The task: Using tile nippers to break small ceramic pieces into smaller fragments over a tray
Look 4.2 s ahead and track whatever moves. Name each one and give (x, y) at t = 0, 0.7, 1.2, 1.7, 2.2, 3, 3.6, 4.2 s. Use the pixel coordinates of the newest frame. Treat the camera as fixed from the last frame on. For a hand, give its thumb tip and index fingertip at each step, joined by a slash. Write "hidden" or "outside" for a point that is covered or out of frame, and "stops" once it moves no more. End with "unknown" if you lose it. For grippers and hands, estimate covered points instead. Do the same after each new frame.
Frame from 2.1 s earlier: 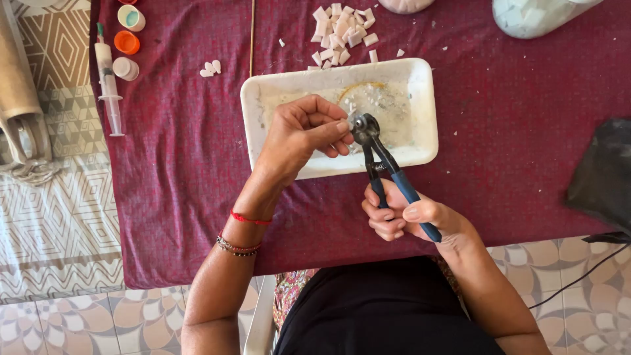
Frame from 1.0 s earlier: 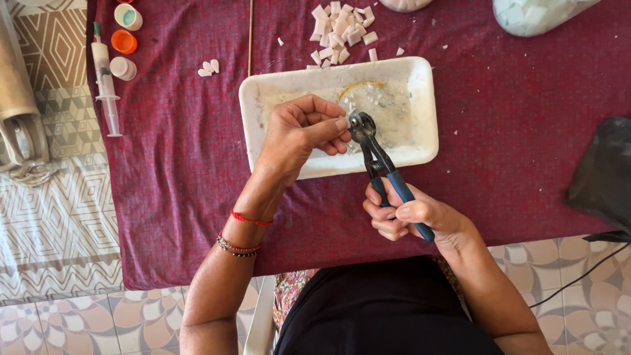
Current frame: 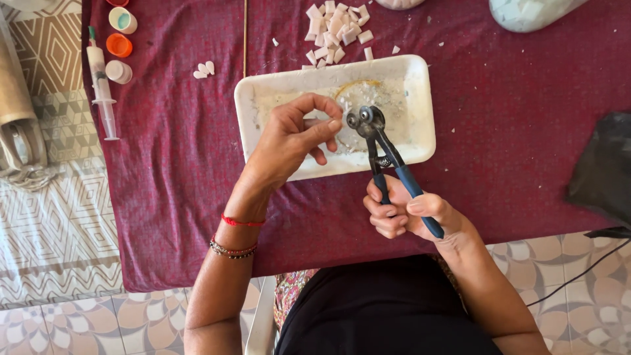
petal-shaped pale pink tile piece: (341, 121) (343, 123) (342, 122) (341, 121) (341, 119) (339, 119) (340, 112) (334, 105)
left hand: (339, 124)/(341, 116) (339, 124)/(341, 119) (339, 124)/(340, 119) (337, 122)/(338, 118) (338, 119)/(337, 115) (337, 120)/(336, 114) (335, 114)/(337, 107) (321, 104)/(339, 92)
right hand: (410, 214)/(373, 200) (400, 222)/(369, 205) (394, 217)/(369, 203) (384, 214)/(373, 203) (395, 213)/(370, 200) (382, 211)/(373, 200) (418, 212)/(380, 198) (420, 211)/(380, 198)

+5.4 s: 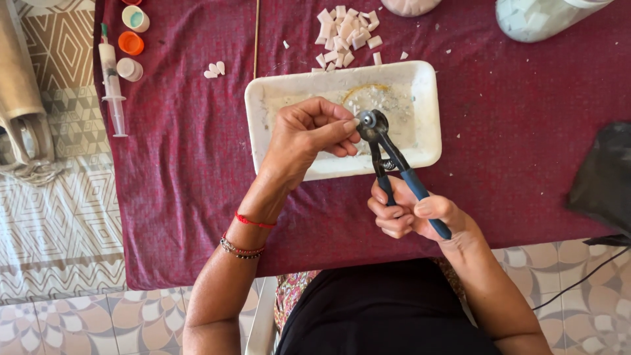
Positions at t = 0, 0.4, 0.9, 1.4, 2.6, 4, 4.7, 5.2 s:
right hand: (420, 218)/(381, 202) (415, 219)/(382, 203) (408, 219)/(384, 204) (414, 222)/(379, 205) (398, 223)/(380, 206) (414, 228)/(380, 210) (406, 224)/(385, 209) (422, 229)/(382, 212)

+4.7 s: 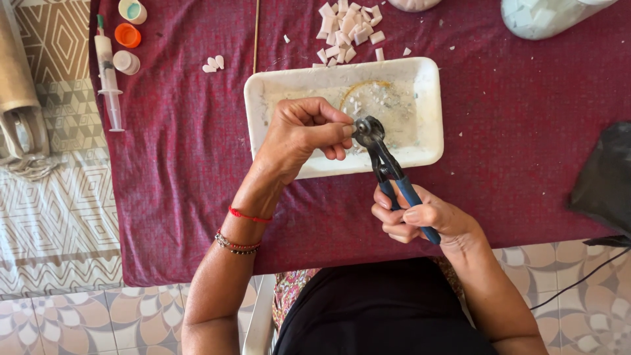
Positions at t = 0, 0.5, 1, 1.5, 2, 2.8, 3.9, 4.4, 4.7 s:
blue-handled tile nippers: (387, 167) (390, 168) (388, 168) (397, 158) (397, 158) (396, 160) stops
petal-shaped pale pink tile piece: (354, 128) (356, 130) (355, 131) (356, 115) (356, 103) (352, 105) (354, 113) (350, 111) (356, 119)
left hand: (351, 132)/(350, 124) (352, 132)/(352, 125) (352, 133)/(352, 124) (353, 122)/(359, 103) (336, 103)/(360, 96) (333, 93)/(357, 98) (352, 114)/(352, 108) (355, 116)/(354, 106) (356, 124)/(358, 111)
right hand: (407, 222)/(385, 207) (423, 228)/(382, 210) (411, 225)/(385, 210) (436, 212)/(390, 202) (438, 211)/(390, 199) (434, 214)/(386, 202) (432, 214)/(385, 202) stops

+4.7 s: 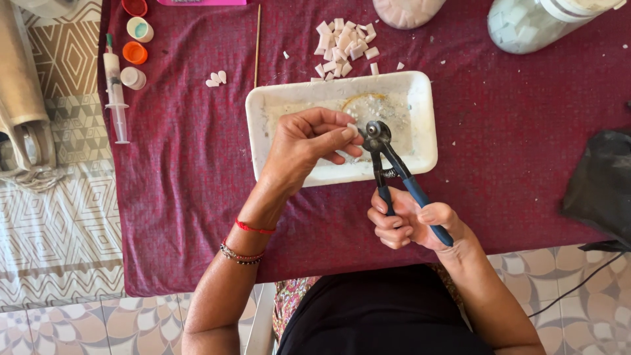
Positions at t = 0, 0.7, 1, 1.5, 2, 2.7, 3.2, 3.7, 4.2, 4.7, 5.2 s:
petal-shaped pale pink tile piece: (353, 129) (349, 127) (354, 137) (349, 140) (349, 139) (351, 137) hidden hidden hidden (209, 85) (209, 85)
left hand: (353, 135)/(355, 122) (345, 126)/(349, 121) (350, 135)/(353, 133) (347, 138)/(346, 136) (345, 138)/(345, 135) (348, 135)/(348, 134) (231, 82)/(227, 63) (209, 74)/(210, 74) (230, 48)/(225, 44) (336, 35)/(341, 26) (339, 38)/(339, 46)
right hand: (425, 223)/(382, 211) (419, 231)/(378, 214) (420, 228)/(379, 213) (415, 234)/(380, 218) (408, 232)/(379, 218) (418, 223)/(382, 214) (421, 226)/(388, 219) (420, 228)/(387, 219) (426, 236)/(383, 217) (428, 229)/(393, 219) (426, 225)/(389, 215)

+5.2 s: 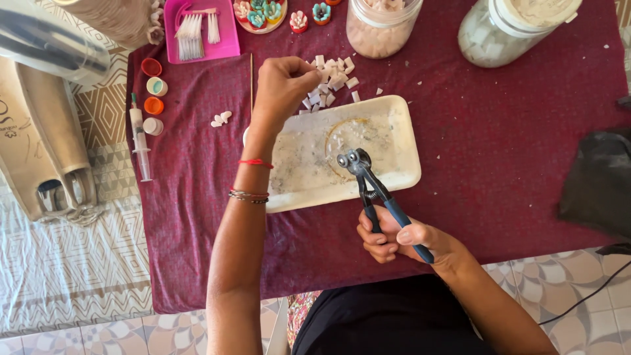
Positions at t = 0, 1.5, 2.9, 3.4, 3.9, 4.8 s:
blue-handled tile nippers: (373, 192) (358, 197) (354, 192) stops
small pale pink tile piece: (321, 74) (329, 158) stops
left hand: (320, 75)/(320, 82) (325, 164)/(330, 152) stops
right hand: (399, 239)/(373, 231) (367, 246)/(353, 231) (363, 239)/(354, 225) stops

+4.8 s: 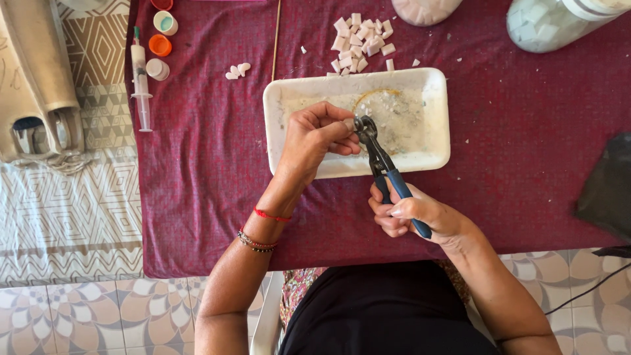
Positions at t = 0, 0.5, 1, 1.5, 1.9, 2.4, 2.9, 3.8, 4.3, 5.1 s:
right hand: (390, 216)/(373, 201) (390, 215)/(375, 199) (394, 215)/(376, 197) (393, 218)/(372, 202) (395, 216)/(380, 200) (402, 210)/(381, 196) (403, 216)/(379, 201) (399, 216)/(380, 199) (406, 212)/(382, 198) (410, 215)/(384, 197)

